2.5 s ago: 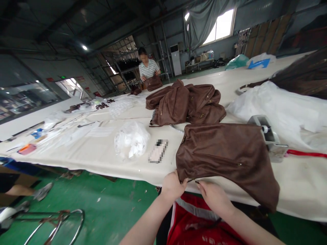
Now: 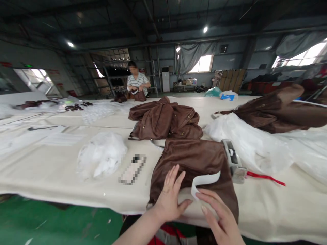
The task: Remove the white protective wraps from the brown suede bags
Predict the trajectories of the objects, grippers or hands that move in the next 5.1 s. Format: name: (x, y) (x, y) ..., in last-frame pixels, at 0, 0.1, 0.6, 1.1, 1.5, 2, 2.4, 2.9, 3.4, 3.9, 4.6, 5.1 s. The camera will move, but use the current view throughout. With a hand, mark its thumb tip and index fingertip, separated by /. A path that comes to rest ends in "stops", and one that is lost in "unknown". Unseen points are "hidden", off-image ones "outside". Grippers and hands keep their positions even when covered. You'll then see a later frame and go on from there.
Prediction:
brown suede bag: (194, 167) (194, 167) (194, 167) (194, 167) (194, 171) (195, 169) (196, 168) (197, 167) (197, 169) (198, 168) (201, 169) (201, 169)
white protective wrap strip: (202, 180) (191, 186) (109, 227) (120, 234) outside outside outside outside (131, 235) (136, 224) outside outside
left hand: (186, 200)/(184, 173) (183, 213)/(184, 186) (113, 219)/(115, 217) (123, 234)/outside outside outside outside outside (133, 231)/(133, 241) (135, 222)/(139, 224) (140, 212)/(141, 219) (144, 205)/(147, 208)
right hand: (204, 209)/(196, 196) (192, 221)/(184, 210) (164, 203)/(164, 200) (147, 209)/(149, 214) (144, 229)/(143, 230) (152, 204)/(152, 205) (148, 211)/(147, 214) (145, 220)/(143, 224) (144, 224)/(146, 237) (147, 214)/(147, 221) (152, 219)/(148, 209) (157, 213)/(154, 212)

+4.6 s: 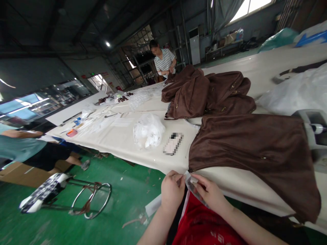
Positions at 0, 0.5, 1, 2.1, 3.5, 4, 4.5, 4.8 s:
white protective wrap strip: (156, 204) (160, 197) (192, 178) (165, 197) hidden hidden (191, 178) (191, 180)
left hand: (183, 177)/(185, 182) (186, 172)/(188, 175) (188, 172)/(190, 177) (189, 183)/(193, 175) unknown
right hand: (195, 185)/(190, 176) (198, 181)/(195, 179) (195, 177)/(194, 183) (194, 174)/(197, 184) outside/(325, 146) outside (319, 174)/(315, 170) (207, 179)/(207, 184)

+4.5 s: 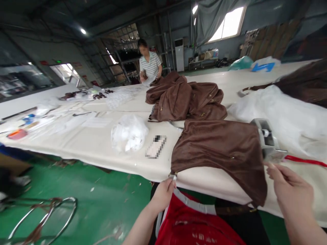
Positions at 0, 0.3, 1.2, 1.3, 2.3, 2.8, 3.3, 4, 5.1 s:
white protective wrap strip: (173, 181) (173, 183) (168, 213) (167, 214) (148, 203) (172, 190) (172, 187) (166, 217) (175, 188)
left hand: (172, 182)/(175, 190) (173, 184)/(176, 191) (175, 182)/(174, 193) (174, 182)/(173, 192) (172, 191)/(174, 183) (171, 193)/(175, 191) (174, 185)/(172, 190) (174, 194)/(170, 197) (181, 168)/(178, 164)
right hand: (266, 167)/(264, 165) (188, 180)/(188, 185) (177, 184)/(179, 192) (176, 184)/(176, 192) (176, 180)/(183, 192) (176, 186)/(179, 194) stops

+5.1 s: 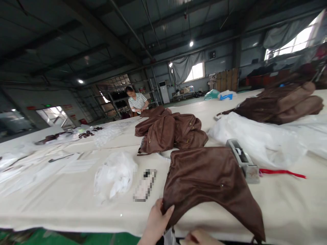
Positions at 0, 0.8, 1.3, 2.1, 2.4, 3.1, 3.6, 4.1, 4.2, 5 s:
brown suede bag: (208, 181) (238, 175) (238, 194) (194, 181) (196, 184) stops
white protective wrap strip: hidden hidden hidden hidden hidden (253, 153) (236, 154) (167, 223) (165, 237) (167, 238)
left hand: (173, 206)/(171, 203) (246, 198)/(240, 182) (193, 181)/(179, 168) (188, 179)/(182, 165) (188, 182)/(185, 168) (188, 183)/(184, 169) (187, 185)/(183, 172) (160, 197)/(167, 202) (157, 199)/(162, 205) (173, 235)/outside

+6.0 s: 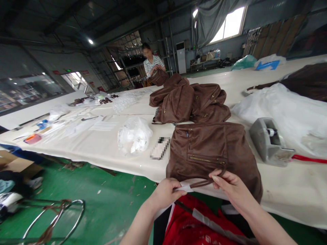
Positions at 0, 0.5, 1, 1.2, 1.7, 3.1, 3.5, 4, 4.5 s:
white protective wrap strip: (181, 191) (188, 188) (200, 180) (204, 176) (212, 166) (189, 184) (187, 185) (202, 176) (215, 168)
left hand: (185, 193)/(181, 197) (193, 189)/(189, 197) (200, 176)/(198, 188) (204, 173)/(202, 183) (213, 163)/(212, 170) (216, 172)/(217, 164) (216, 177)/(218, 167) (220, 171)/(219, 170) (216, 173)/(215, 177)
right hand: (213, 177)/(211, 177) (203, 181)/(199, 181) (210, 173)/(209, 186) (223, 172)/(222, 169) (227, 172)/(222, 169) (218, 166)/(220, 174) (221, 165)/(224, 177) unknown

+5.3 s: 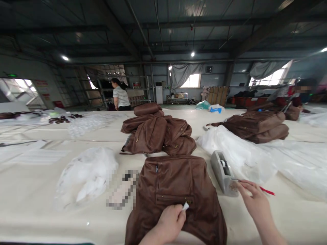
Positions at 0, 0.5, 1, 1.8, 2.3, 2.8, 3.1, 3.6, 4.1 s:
white protective wrap strip: (184, 208) (185, 207) (186, 207) (191, 213) (188, 213) (186, 214) (189, 218) (188, 219) outside

